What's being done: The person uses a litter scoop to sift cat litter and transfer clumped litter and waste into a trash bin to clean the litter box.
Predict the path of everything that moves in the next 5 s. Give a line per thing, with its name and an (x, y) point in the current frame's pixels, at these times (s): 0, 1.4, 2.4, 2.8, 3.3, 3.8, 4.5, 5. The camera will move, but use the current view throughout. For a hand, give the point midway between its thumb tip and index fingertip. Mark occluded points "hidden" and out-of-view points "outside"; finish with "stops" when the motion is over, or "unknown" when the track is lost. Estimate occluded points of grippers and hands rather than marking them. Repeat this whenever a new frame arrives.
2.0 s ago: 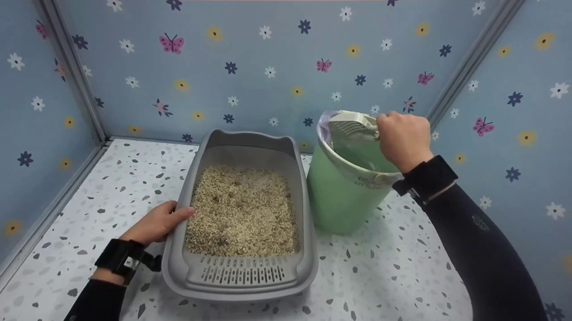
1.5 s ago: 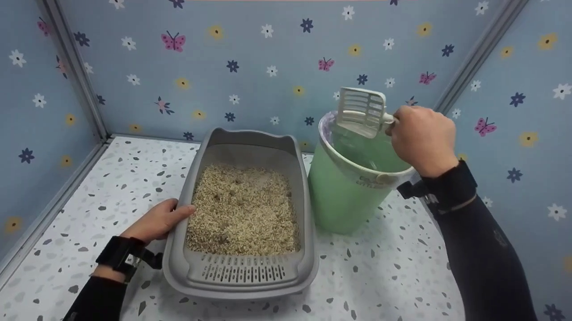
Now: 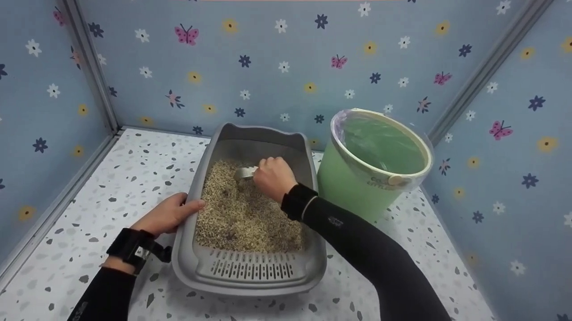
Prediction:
white slotted litter scoop: (243, 174) (240, 207) (280, 191) (281, 196) (282, 186) (288, 194) (296, 203) (283, 196)
right hand: (260, 173) (262, 197) (285, 171) (288, 177) (282, 166) (284, 180) (289, 180) (285, 166)

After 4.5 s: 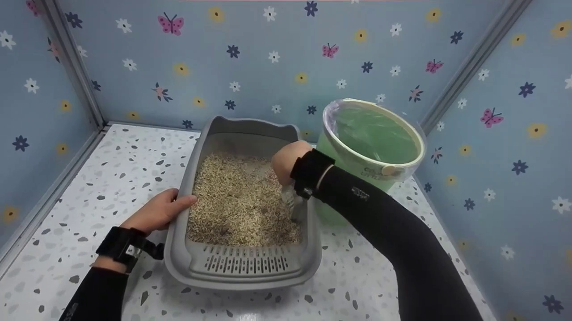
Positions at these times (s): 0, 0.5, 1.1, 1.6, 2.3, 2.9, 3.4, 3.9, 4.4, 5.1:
white slotted litter scoop: (290, 196) (276, 189) (276, 193) (265, 196) (249, 204) (235, 208) (227, 210) (226, 211) (218, 212) (219, 206)
right hand: (282, 172) (277, 159) (279, 172) (273, 180) (260, 192) (245, 200) (236, 207) (242, 206) (237, 207) (244, 202)

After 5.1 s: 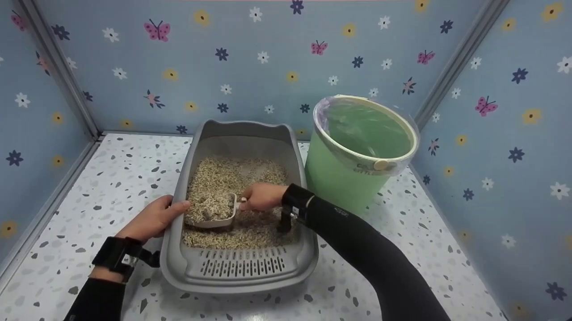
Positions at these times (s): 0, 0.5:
white slotted litter scoop: (214, 210) (221, 195)
bunch of grey litter clumps: (213, 208) (222, 192)
right hand: (239, 204) (248, 195)

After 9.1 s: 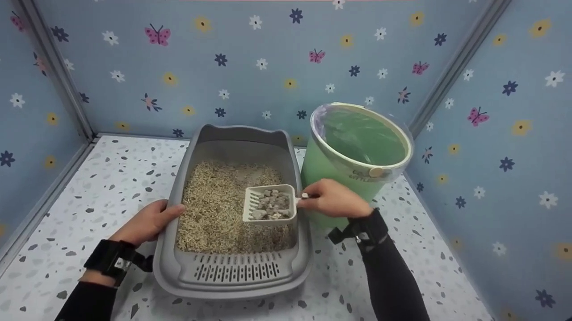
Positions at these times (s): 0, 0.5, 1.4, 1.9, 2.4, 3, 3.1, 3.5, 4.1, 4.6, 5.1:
white slotted litter scoop: hidden (265, 203) (264, 189) (267, 178) (274, 160) (306, 132) (312, 126) (335, 119) (355, 120) (360, 127) (361, 124)
bunch of grey litter clumps: hidden (265, 204) (266, 190) (269, 178) (276, 162) (307, 133) (314, 128) (337, 121) (357, 122) (361, 128) hidden

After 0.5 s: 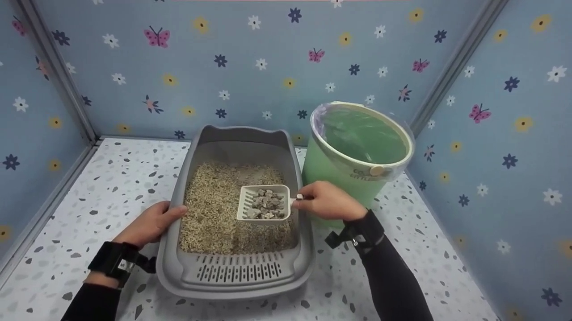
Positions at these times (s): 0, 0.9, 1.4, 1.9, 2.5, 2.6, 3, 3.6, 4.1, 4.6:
white slotted litter scoop: (265, 203) (265, 189) (268, 178) (274, 160) (305, 131) (311, 126) (335, 118) (355, 119) (360, 125) (361, 123)
bunch of grey litter clumps: (266, 204) (266, 190) (269, 178) (276, 162) (307, 132) (313, 128) (337, 120) (356, 121) (361, 127) hidden
right hand: (293, 203) (292, 192) (299, 181) (309, 167) (334, 145) (339, 142) (359, 134) (374, 136) (375, 140) (388, 134)

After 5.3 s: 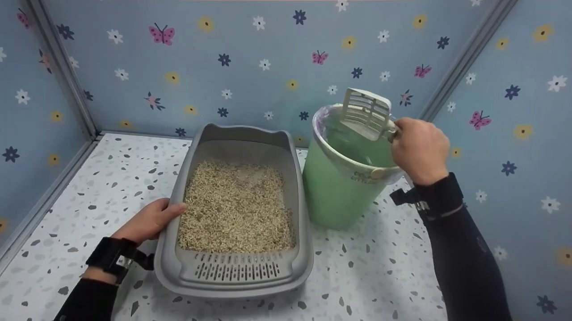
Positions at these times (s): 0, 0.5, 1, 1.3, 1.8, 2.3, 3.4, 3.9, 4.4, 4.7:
white slotted litter scoop: (366, 114) (290, 154) (259, 194) (267, 191) (266, 191) (252, 193) hidden (284, 223) (275, 229) (253, 231)
right hand: (387, 130) (318, 159) (288, 187) (288, 177) (284, 177) (272, 185) (267, 187) (286, 197) (281, 214) (261, 226)

